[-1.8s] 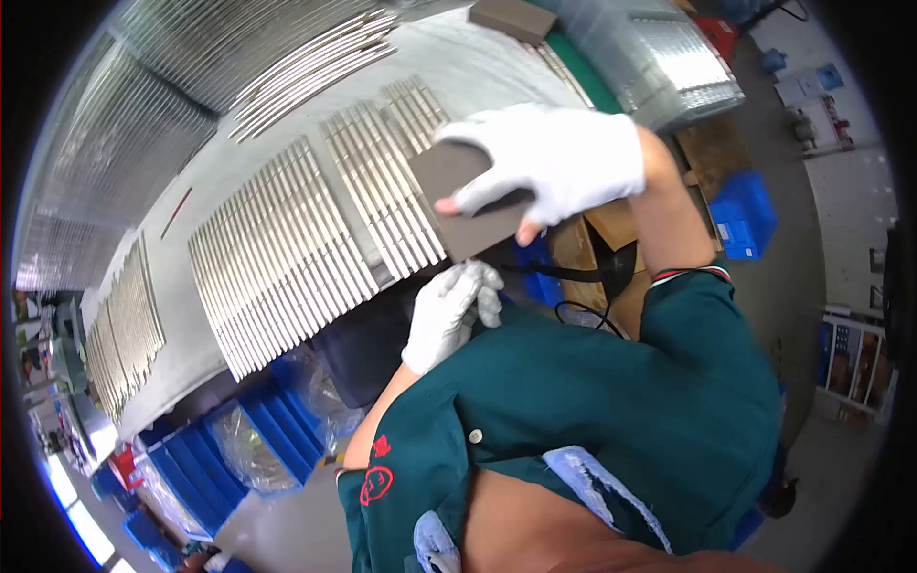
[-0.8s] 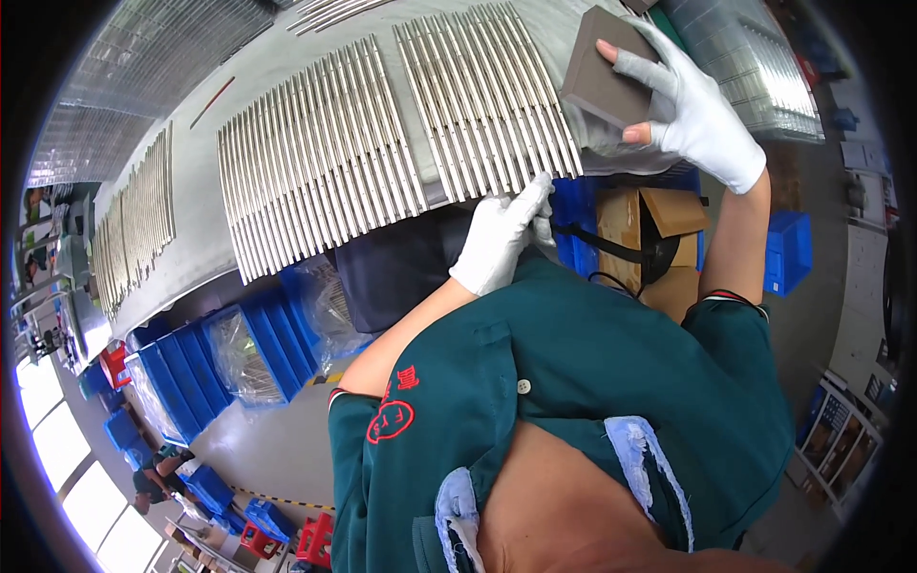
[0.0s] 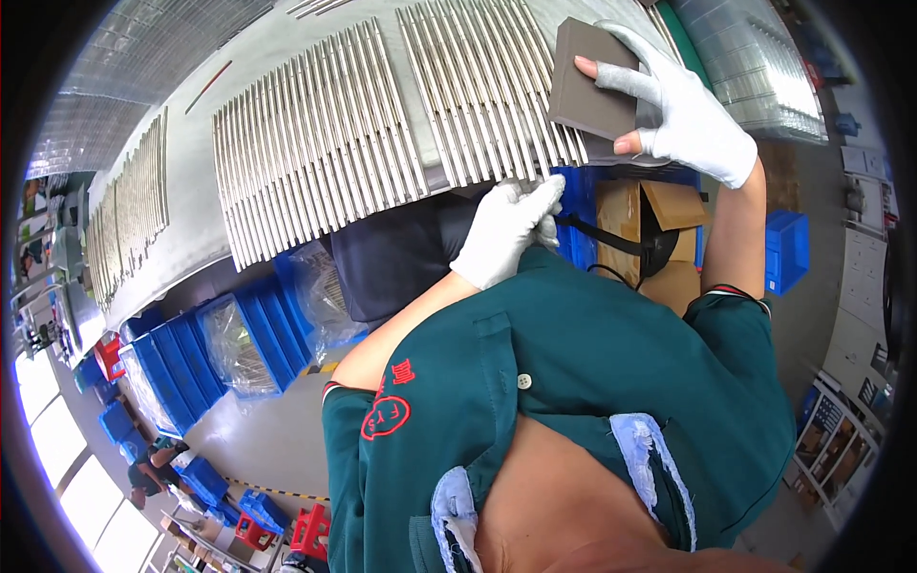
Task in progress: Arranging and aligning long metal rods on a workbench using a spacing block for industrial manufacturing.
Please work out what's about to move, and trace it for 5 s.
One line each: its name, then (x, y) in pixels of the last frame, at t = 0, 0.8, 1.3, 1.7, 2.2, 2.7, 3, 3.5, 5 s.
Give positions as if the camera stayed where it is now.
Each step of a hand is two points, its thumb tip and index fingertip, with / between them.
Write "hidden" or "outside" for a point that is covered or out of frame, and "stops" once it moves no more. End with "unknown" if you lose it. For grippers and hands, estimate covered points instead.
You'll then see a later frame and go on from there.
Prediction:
gray-brown rectangular block: (593, 80) (533, 126) (616, 81) (581, 106) (579, 73) outside (553, 5) (571, 41) (601, 71)
single long metal rod: hidden (494, 51) (523, 97) (525, 97) (519, 96) (516, 93) hidden hidden hidden
right hand: (613, 164)/(585, 63) (590, 193)/(533, 128) (659, 177)/(611, 87) (608, 192)/(557, 115) (620, 156)/(579, 55) outside outside (600, 108)/(571, 7) (637, 161)/(599, 82)

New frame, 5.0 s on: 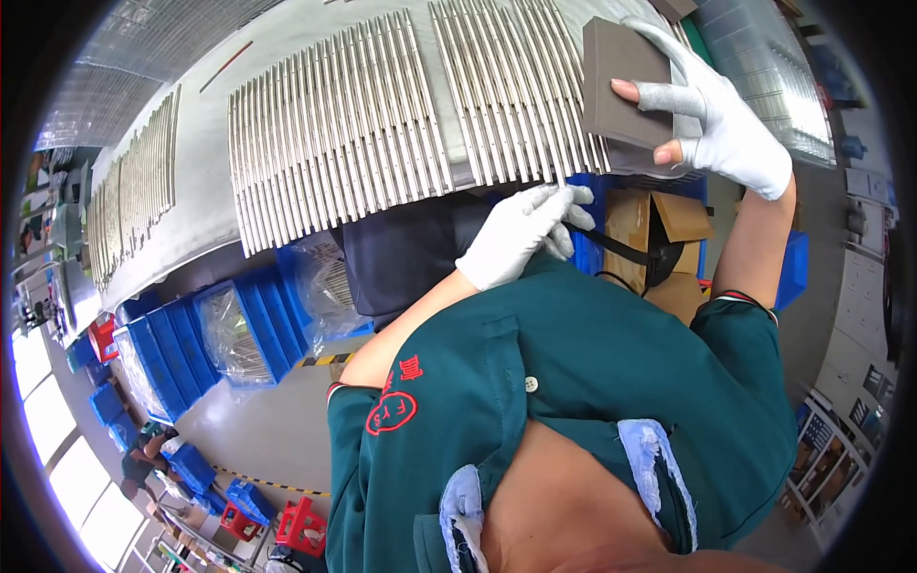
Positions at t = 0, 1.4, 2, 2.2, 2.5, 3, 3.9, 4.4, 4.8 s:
gray-brown rectangular block: (628, 83) (629, 64) (540, 24) (514, 15) (478, 6) (475, 11) (520, 8) (514, 3) outside
batch of long metal rods: (516, 89) (516, 89) (530, 94) (533, 96) (538, 98) (548, 100) (566, 104) (562, 101) (572, 107)
left hand: (571, 190)/(581, 209) (580, 188)/(582, 215) (562, 186)/(579, 187) (561, 197)/(579, 199) (554, 202)/(569, 206) (498, 170)/(527, 209) (528, 163)/(533, 194) (533, 170)/(523, 202) (572, 197)/(571, 201)
right hand: (657, 174)/(624, 94) (694, 153)/(653, 20) unknown

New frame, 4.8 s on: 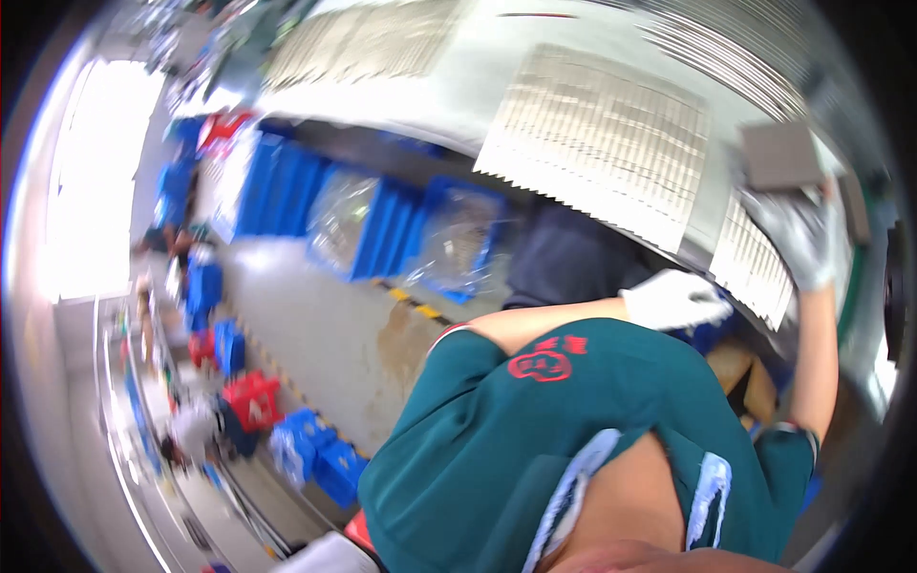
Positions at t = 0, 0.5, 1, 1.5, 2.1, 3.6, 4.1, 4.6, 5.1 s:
gray-brown rectangular block: (779, 155) (782, 154) (767, 152) (769, 154) (812, 150) (811, 167) stops
batch of long metal rods: (757, 251) (759, 249) (760, 245) (761, 246) (762, 230) stops
batch of long metal rods: (638, 160) (638, 160) (638, 160) (638, 160) (638, 160) (654, 168) (660, 172) (662, 168) (669, 176)
left hand: (723, 312)/(715, 315) (715, 297)/(724, 292) (708, 294)/(707, 306) (720, 291)/(707, 303) (646, 274)/(649, 286) (562, 218)/(576, 243) stops
right hand: (813, 170)/(762, 150) (809, 162)/(759, 143) (827, 176)/(759, 135) (841, 192)/(778, 136) (806, 192)/(825, 115) (635, 153)/(617, 104) (640, 161)/(625, 108) (621, 140)/(602, 80) (645, 155)/(629, 101)

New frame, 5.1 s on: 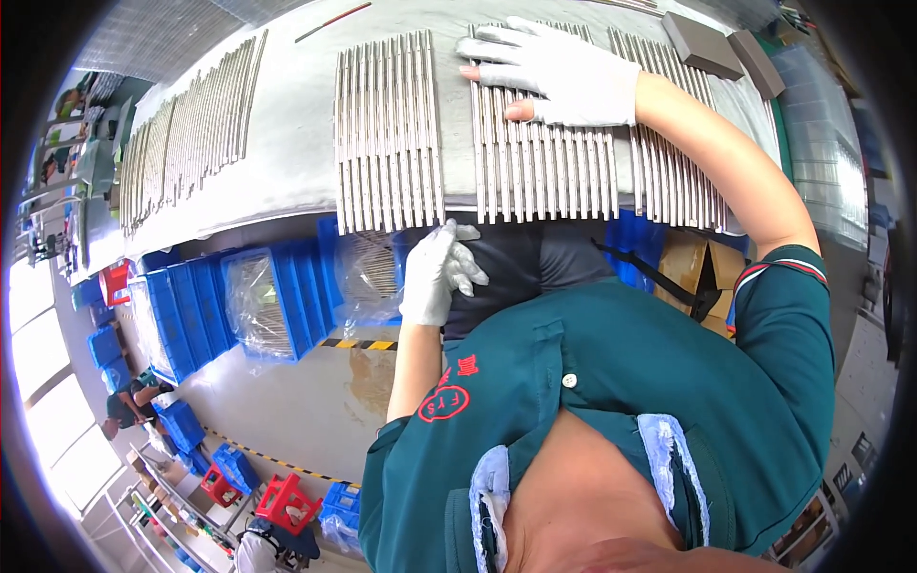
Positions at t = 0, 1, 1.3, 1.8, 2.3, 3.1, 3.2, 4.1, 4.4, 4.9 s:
batch of long metal rods: (543, 127) (546, 128) (544, 128) hidden hidden (543, 130) (546, 130) (533, 129) (529, 128) (571, 124)

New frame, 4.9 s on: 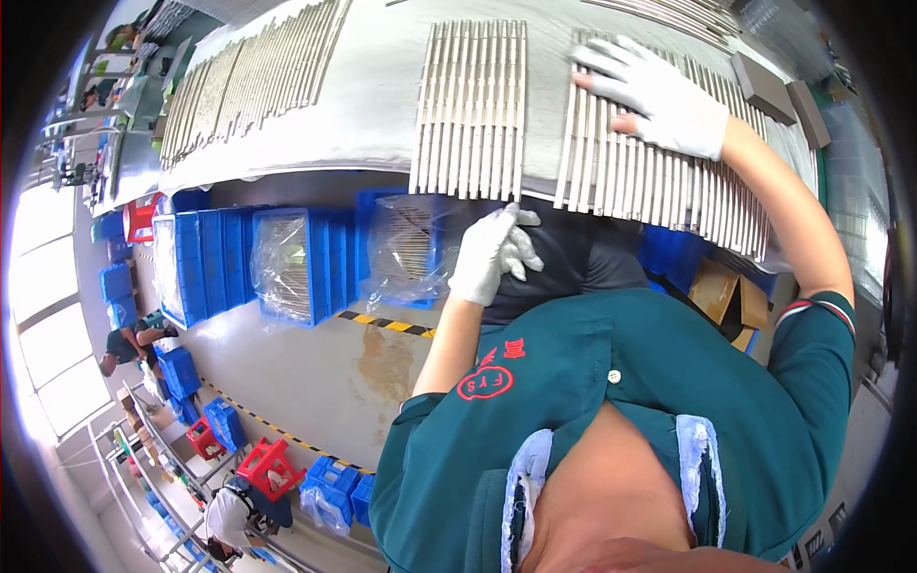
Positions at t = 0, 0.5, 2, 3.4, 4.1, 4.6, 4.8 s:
smaller batch of long metal rods: (470, 107) (472, 113) (495, 116) (480, 117) (483, 116) (493, 115) (493, 117)
right hand: (609, 131)/(578, 71) (474, 105)/(437, 53) (459, 111)/(422, 76) (425, 111)/(393, 78) (431, 113)/(399, 78) (461, 106)/(428, 71) (463, 107)/(429, 72)

